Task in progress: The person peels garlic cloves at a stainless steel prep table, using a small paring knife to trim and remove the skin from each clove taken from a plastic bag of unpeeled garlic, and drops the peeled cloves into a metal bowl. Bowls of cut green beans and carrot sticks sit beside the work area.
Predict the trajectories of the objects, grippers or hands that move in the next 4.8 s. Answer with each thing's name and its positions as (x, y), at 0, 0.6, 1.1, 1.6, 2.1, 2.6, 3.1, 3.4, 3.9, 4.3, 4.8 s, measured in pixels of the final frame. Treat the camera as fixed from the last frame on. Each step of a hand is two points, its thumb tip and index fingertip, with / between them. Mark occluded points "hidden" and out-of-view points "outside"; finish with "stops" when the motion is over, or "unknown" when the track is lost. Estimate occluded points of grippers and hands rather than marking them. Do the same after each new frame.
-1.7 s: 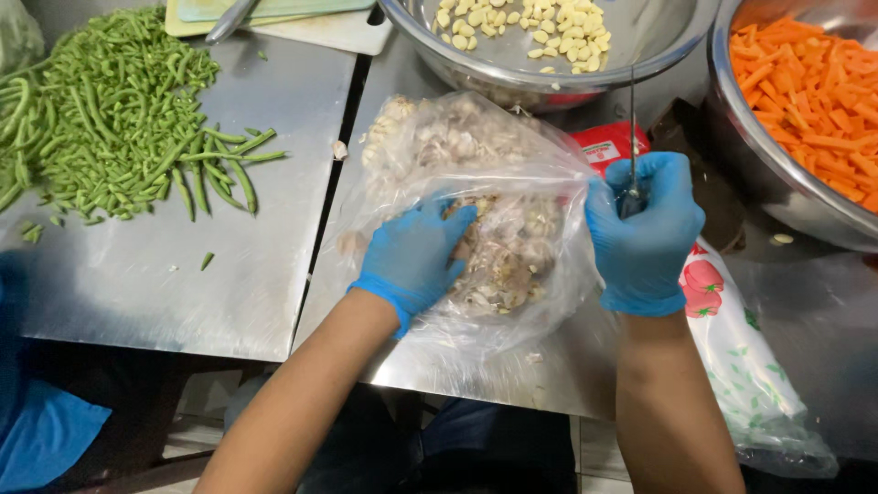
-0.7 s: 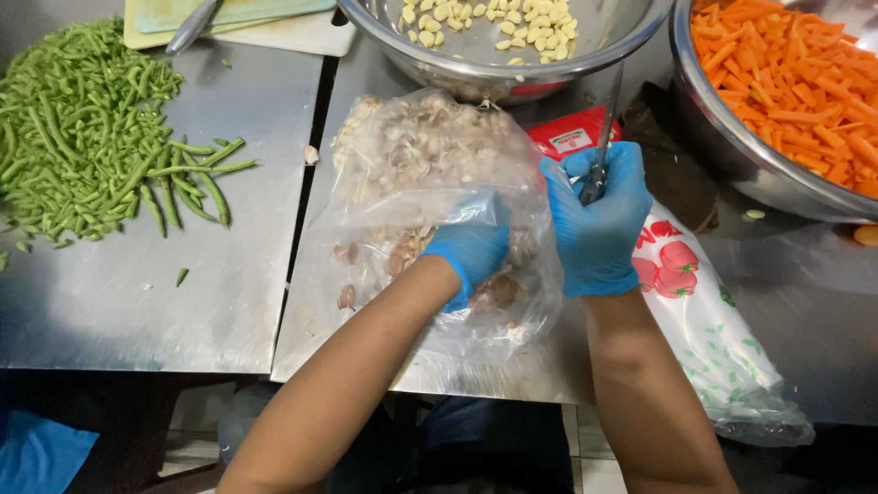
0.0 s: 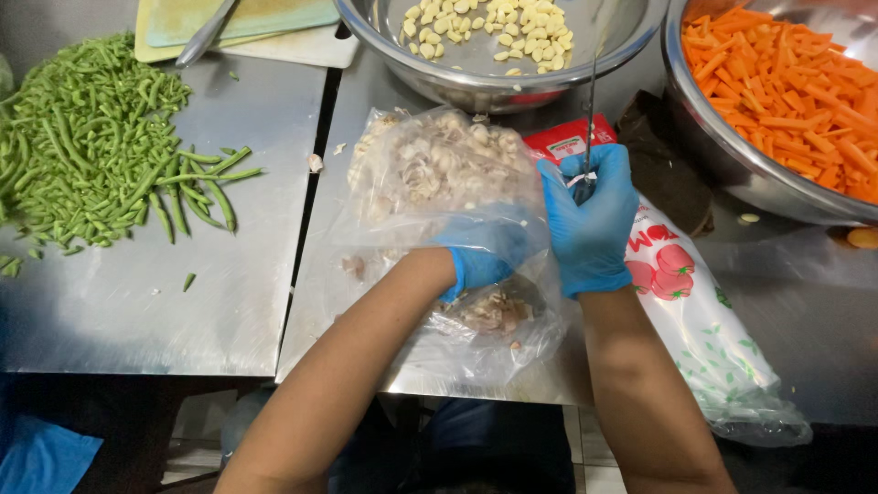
small paring knife: (589, 144) (548, 144) (561, 158) (486, 214) (556, 205) (481, 178) (486, 195) (481, 204) (482, 217) (491, 187) (491, 208)
clear plastic bag of garlic: (450, 226) (459, 244) (457, 240) (441, 242) (450, 231) (454, 218) stops
garlic bulb: hidden hidden hidden (422, 234) (430, 261) (450, 224) (458, 211) (432, 213) (464, 219) (465, 216) (462, 228)
left hand: (526, 255)/(535, 248) (554, 273)/(550, 257) (509, 235)/(511, 233) (458, 260)/(454, 228) (453, 279)/(437, 264) (465, 199)/(479, 204) (459, 217)/(464, 198) (420, 187)/(441, 202) (447, 205)/(469, 214) (456, 214)/(464, 202) (442, 208)/(468, 219)
right hand: (543, 165)/(574, 174) (515, 191)/(562, 182) (553, 187)/(580, 185) (492, 284)/(507, 216) (532, 224)/(548, 198) (486, 208)/(484, 193) (458, 242)/(475, 195) (457, 240)/(471, 199) (465, 231)/(474, 190) (464, 227)/(470, 200) (461, 235)/(462, 214)

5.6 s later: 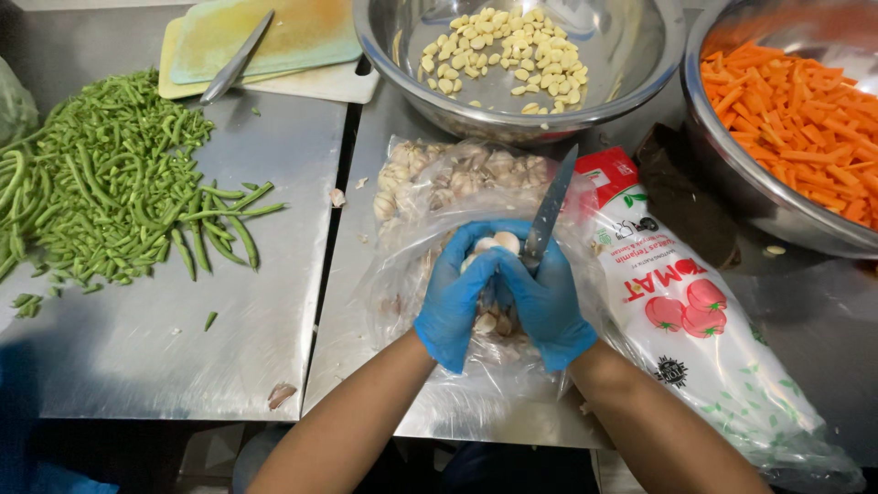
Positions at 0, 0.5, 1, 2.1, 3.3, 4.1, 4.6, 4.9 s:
small paring knife: (545, 220) (515, 236) (459, 300) (490, 261) (499, 256) (523, 228) (517, 231) (487, 239)
garlic bulb: (491, 250) (474, 266) (466, 288) (464, 267) hidden hidden (474, 270) (470, 274)
single garlic clove: hidden hidden hidden (495, 246) (497, 270) (508, 250) (495, 245) (491, 242)
left hand: (484, 250)/(494, 242) (464, 243)/(483, 240) (452, 238)/(469, 233) (481, 256)/(492, 242) (489, 290)/(499, 264) (503, 270)/(499, 228) (496, 260)/(505, 232) (488, 258)/(488, 224)
right hand: (498, 251)/(493, 235) (497, 263)/(489, 242) (474, 298)/(462, 265) (513, 269)/(504, 218) (514, 278)/(507, 257) (535, 259)/(523, 273) (533, 255)/(511, 242) (506, 270)/(504, 229)

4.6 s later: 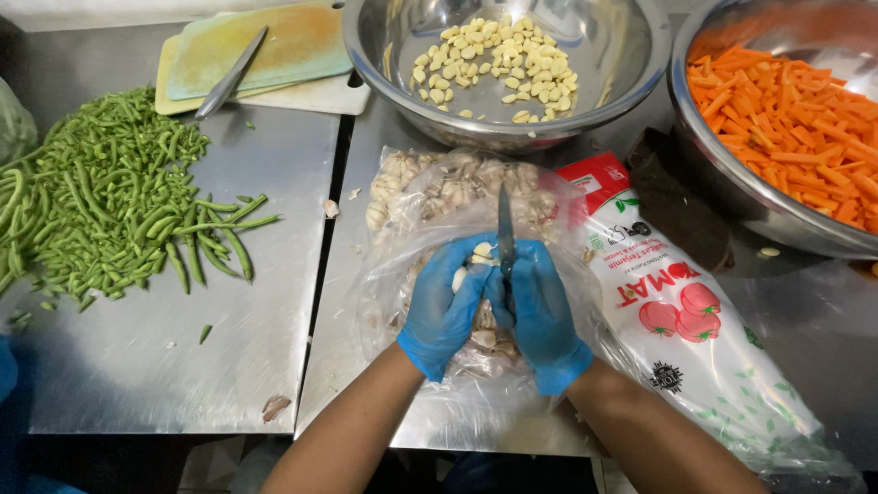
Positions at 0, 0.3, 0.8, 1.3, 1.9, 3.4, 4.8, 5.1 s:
small paring knife: (505, 239) (476, 247) (478, 241) (502, 235) (527, 229) (471, 271) (469, 253) (470, 250)
garlic bulb: (462, 279) (458, 282) (453, 279) (452, 275) (448, 273) (438, 278) (436, 266) (438, 269)
single garlic clove: (483, 252) (478, 250) (478, 252) (486, 243) (504, 233) (467, 257) (466, 242) (466, 242)
left hand: (485, 268)/(493, 240) (476, 266)/(475, 232) (479, 267)/(480, 236) (479, 265)/(488, 227) (469, 252)/(474, 247) (468, 275)/(477, 234) (463, 251)/(475, 235) (462, 252)/(471, 249)
right hand: (521, 262)/(500, 250) (495, 277)/(492, 236) (496, 274)/(491, 242) (514, 264)/(491, 259) (540, 256)/(506, 236) (500, 288)/(480, 248) (490, 278)/(488, 227) (490, 279)/(482, 239)

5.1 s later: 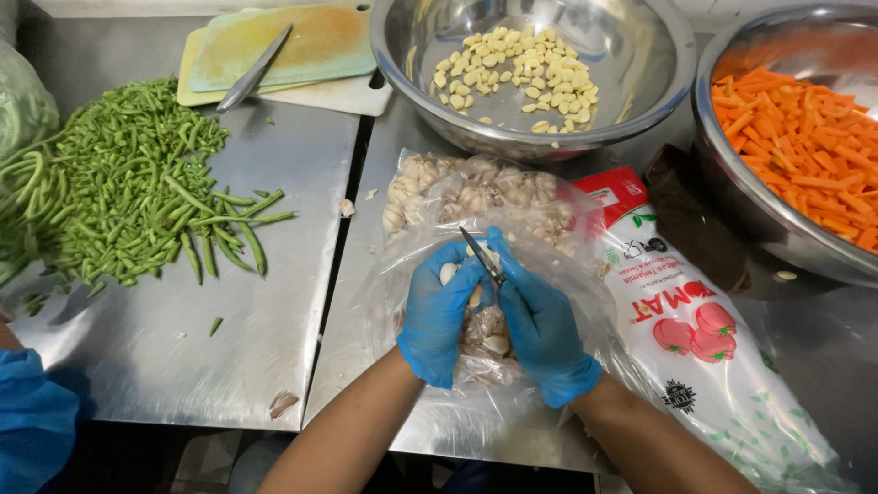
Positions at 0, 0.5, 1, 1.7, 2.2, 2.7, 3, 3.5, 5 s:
small paring knife: (484, 259) (485, 264) (510, 250) (492, 259) (504, 245) (482, 256) (495, 248) (504, 256) (513, 258)
left hand: (477, 260)/(486, 258) (478, 270)/(488, 257) (479, 266)/(498, 256) (474, 259)/(485, 258) (472, 261)/(485, 247) (474, 268)/(484, 257) (492, 273)/(492, 242) (483, 263)/(488, 232) (483, 262)/(489, 252)
right hand: (504, 289)/(497, 248) (502, 295)/(502, 248) (519, 281)/(504, 253) (516, 289)/(500, 259) (516, 283)/(500, 255) (505, 285)/(500, 237) (510, 280)/(496, 278) (517, 282)/(503, 299) (524, 278)/(507, 289)

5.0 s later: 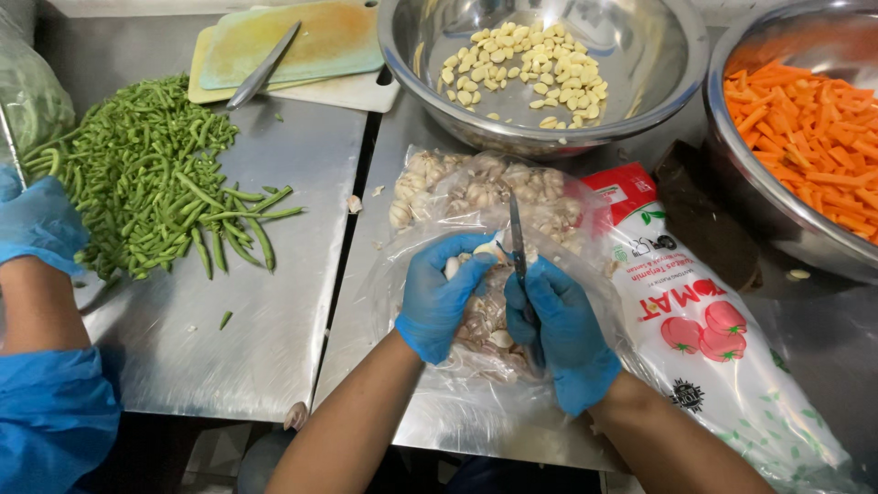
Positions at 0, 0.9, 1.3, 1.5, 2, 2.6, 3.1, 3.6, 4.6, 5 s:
small paring knife: (519, 255) (502, 254) (493, 275) (486, 268) (500, 256) (495, 275) (497, 267) (495, 262) (494, 262) (508, 249)
single garlic clove: (488, 251) (492, 264) (489, 262) (475, 262) (485, 270) (490, 256) (498, 258) (501, 258) (494, 265) (494, 264)
left hand: (488, 258)/(494, 249) (491, 271)/(497, 254) (484, 270)/(494, 252) (483, 267)/(488, 253) (480, 262)/(487, 261) (475, 257)/(489, 249) (491, 265)/(491, 259) (490, 261)/(485, 262) (494, 274)/(487, 272) (491, 270)/(489, 255)
right hand: (530, 275)/(512, 286) (521, 285)/(510, 261) (515, 296)/(511, 242) (508, 299)/(502, 250) (521, 288)/(501, 284) (513, 298)/(517, 244) (518, 291)/(512, 250) (518, 291)/(511, 251) (519, 291)/(507, 263) (532, 277)/(521, 288)

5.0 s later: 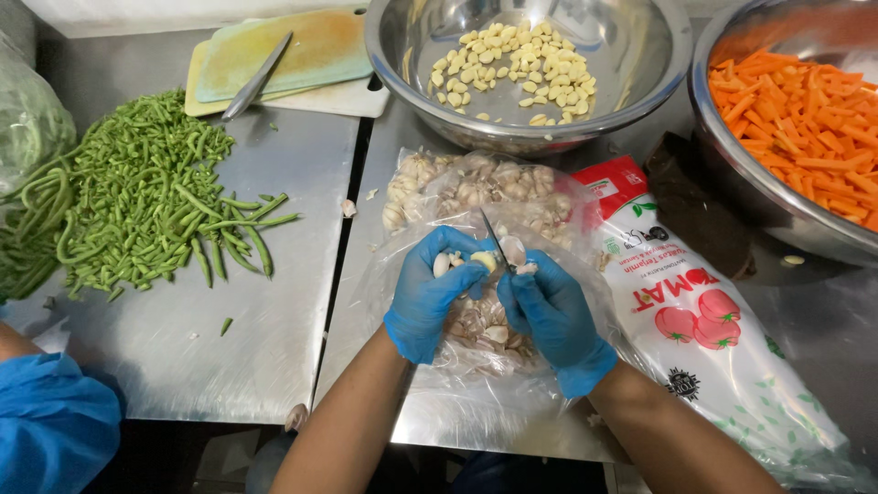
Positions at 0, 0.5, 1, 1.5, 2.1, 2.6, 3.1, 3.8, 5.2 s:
small paring knife: (498, 246) (504, 239) (495, 247) (485, 242) (494, 255) (521, 254) (514, 263) (507, 267) (489, 278)
garlic bulb: (444, 263) (447, 266) (337, 333) hidden hidden (437, 287) (477, 280) (464, 277) (477, 299)
single garlic clove: (484, 261) (489, 249) (369, 289) hidden hidden hidden hidden hidden hidden
left hand: (480, 266)/(479, 252) (484, 261)/(490, 237) (377, 296)/(378, 242) (815, 255)/(840, 200) outside (431, 252)/(463, 257) (484, 242)/(505, 247) (478, 253)/(487, 263) (484, 266)/(500, 272)
right hand: (522, 272)/(512, 284) (526, 266)/(511, 275) (516, 264)/(497, 282) (505, 258)/(492, 279) (516, 271)/(489, 279) (501, 272)/(508, 260) (498, 283)/(502, 264) (532, 262)/(523, 264) (495, 291)/(506, 247)

